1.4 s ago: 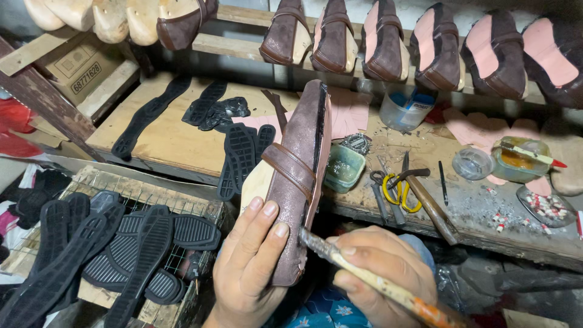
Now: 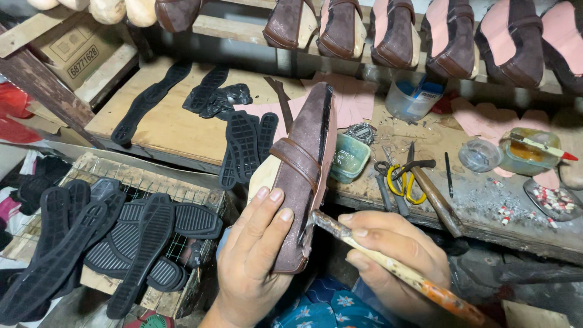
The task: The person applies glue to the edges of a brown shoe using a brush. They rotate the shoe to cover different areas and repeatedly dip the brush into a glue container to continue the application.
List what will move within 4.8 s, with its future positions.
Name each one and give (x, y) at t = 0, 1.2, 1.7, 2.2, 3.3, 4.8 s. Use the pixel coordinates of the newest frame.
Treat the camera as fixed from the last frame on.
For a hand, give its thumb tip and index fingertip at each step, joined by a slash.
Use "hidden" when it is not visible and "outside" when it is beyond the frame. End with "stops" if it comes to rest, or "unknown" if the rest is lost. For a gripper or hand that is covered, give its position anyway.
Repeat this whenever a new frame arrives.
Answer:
brown strapped shoe on a last: (297, 178) (304, 188) (304, 192) (307, 197) (309, 233) (324, 264)
glue brush with orange-tipped wooden handle: (392, 266) (377, 278) (386, 274) (382, 280) (386, 264) (385, 255)
left hand: (303, 240)/(288, 209) (310, 243)/(291, 200) (309, 243)/(289, 199) (310, 244)/(290, 197) (321, 269)/(307, 213) (307, 278)/(318, 243)
right hand: (356, 257)/(367, 232) (345, 275)/(348, 248) (348, 264)/(349, 241) (343, 278)/(344, 256) (354, 263)/(354, 248) (354, 260)/(350, 245)

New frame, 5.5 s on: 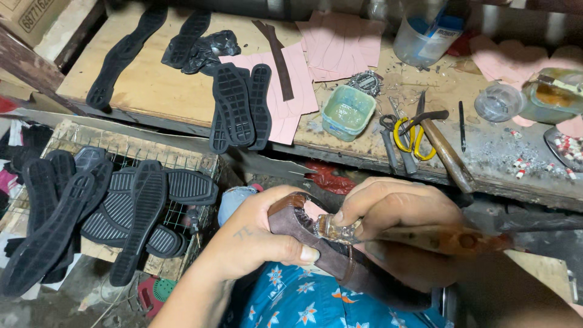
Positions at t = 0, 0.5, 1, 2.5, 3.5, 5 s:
brown strapped shoe on a last: (337, 252) (338, 251) (336, 247) (329, 175) (314, 165) (320, 182)
glue brush with orange-tipped wooden handle: (412, 236) (414, 238) (424, 240) (441, 271) (408, 288) (409, 280)
left hand: (306, 256)/(314, 220) (305, 255)/(318, 220) (306, 259)/(318, 212) (322, 245)/(311, 201) (316, 238)/(301, 194) (317, 236)/(299, 184)
right hand: (371, 243)/(367, 237) (376, 247)/(369, 242) (389, 260)/(379, 248) (391, 278)/(398, 240) (367, 269)/(378, 246) (376, 273)/(377, 256)

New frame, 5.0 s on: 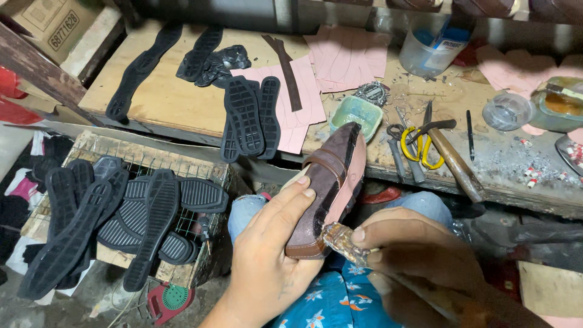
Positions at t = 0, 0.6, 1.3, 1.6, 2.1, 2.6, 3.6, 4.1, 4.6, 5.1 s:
brown strapped shoe on a last: (328, 190) (330, 205) (328, 212) (320, 226) (321, 230) (325, 226) (275, 207) (286, 220) (296, 222) (253, 235)
glue brush with orange-tipped wooden handle: (414, 284) (419, 275) (416, 269) (415, 263) (417, 258) (410, 252) (405, 207) (372, 169) (387, 107) (393, 149)
left hand: (325, 241)/(309, 192) (321, 255)/(311, 193) (333, 259)/(316, 197) (335, 266)/(321, 203) (335, 266)/(326, 210) (331, 262)/(328, 210) (235, 178)/(231, 150) (260, 192)/(253, 159) (256, 190)/(263, 158) (228, 198)/(247, 172)
right hand: (382, 278)/(383, 261) (378, 265)/(386, 244) (364, 258)/(373, 242) (365, 259)/(372, 238) (372, 256)/(370, 240) (369, 250)/(365, 239) (369, 204)/(370, 184) (309, 230)/(352, 165) (329, 134)/(373, 95) (356, 182)/(383, 128)

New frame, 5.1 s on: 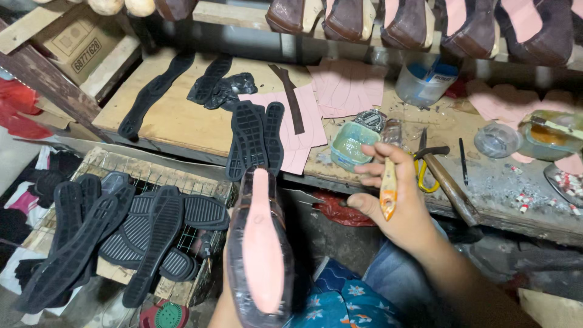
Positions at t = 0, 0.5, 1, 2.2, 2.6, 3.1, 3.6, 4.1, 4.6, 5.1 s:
brown strapped shoe on a last: (261, 248) (267, 250) (275, 244) (278, 248) (281, 253) (269, 236) (260, 204) (256, 223) (227, 235) (235, 245)
glue brush with orange-tipped wooden handle: (390, 171) (373, 212) (362, 230) (361, 255) (367, 239) (322, 275) (322, 232) (408, 143) (384, 164) (376, 169)
left hand: (239, 213)/(258, 188) (240, 228)/(266, 200) (263, 242)/(261, 200) (268, 246)/(259, 203) (265, 252)/(260, 209) (245, 205)/(282, 210) (239, 171)/(268, 149) (263, 193)/(278, 176) (223, 226)/(256, 210) (234, 232)/(269, 224)
right hand: (357, 201)/(380, 153) (354, 224)/(347, 207) (332, 234)/(339, 206) (333, 264)/(331, 240) (344, 260)/(337, 243) (306, 288)/(294, 272) (304, 248)/(301, 232) (403, 141)/(393, 140) (371, 165)/(381, 161) (388, 153)/(405, 138)

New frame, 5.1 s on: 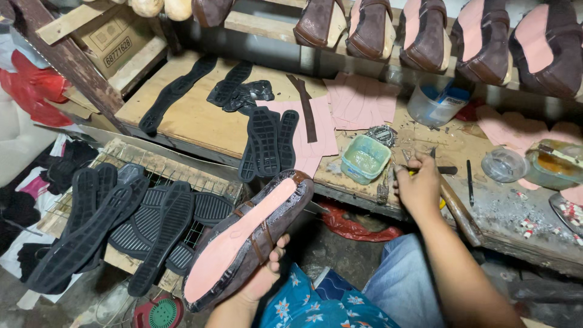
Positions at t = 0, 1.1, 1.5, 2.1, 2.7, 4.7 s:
brown strapped shoe on a last: (248, 240) (285, 256) (270, 222) (311, 215) (309, 136) (271, 11)
brown strapped shoe on a last: (212, 11) (212, 11) (212, 11) (212, 11) (212, 11) outside
left hand: (248, 228)/(281, 224) (253, 232)/(284, 228) (246, 194)/(265, 192) (270, 193)/(291, 187) (332, 220)/(294, 164) outside
right hand: (399, 167)/(416, 154) (340, 268)/(338, 234) (322, 268)/(311, 251) (336, 214)/(317, 214) (354, 152)/(339, 144) unknown

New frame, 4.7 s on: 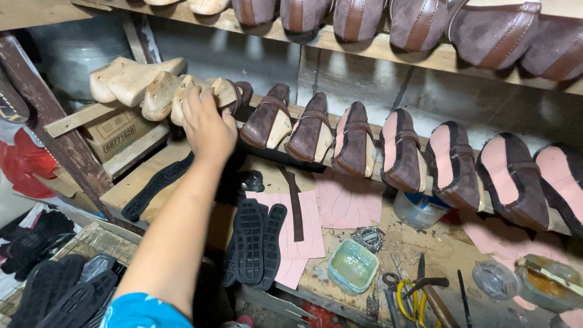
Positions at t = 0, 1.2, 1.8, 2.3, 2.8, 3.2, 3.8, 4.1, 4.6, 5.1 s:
glue brush with orange-tipped wooden handle: (373, 297) (373, 297) (373, 297) (373, 297) (373, 297) (373, 297) (379, 286) (383, 273) (366, 258) (382, 267)
brown strapped shoe on a last: (230, 98) outside outside outside outside outside outside outside outside outside
left hand: (231, 112)/(208, 87) outside outside outside outside outside outside outside outside outside

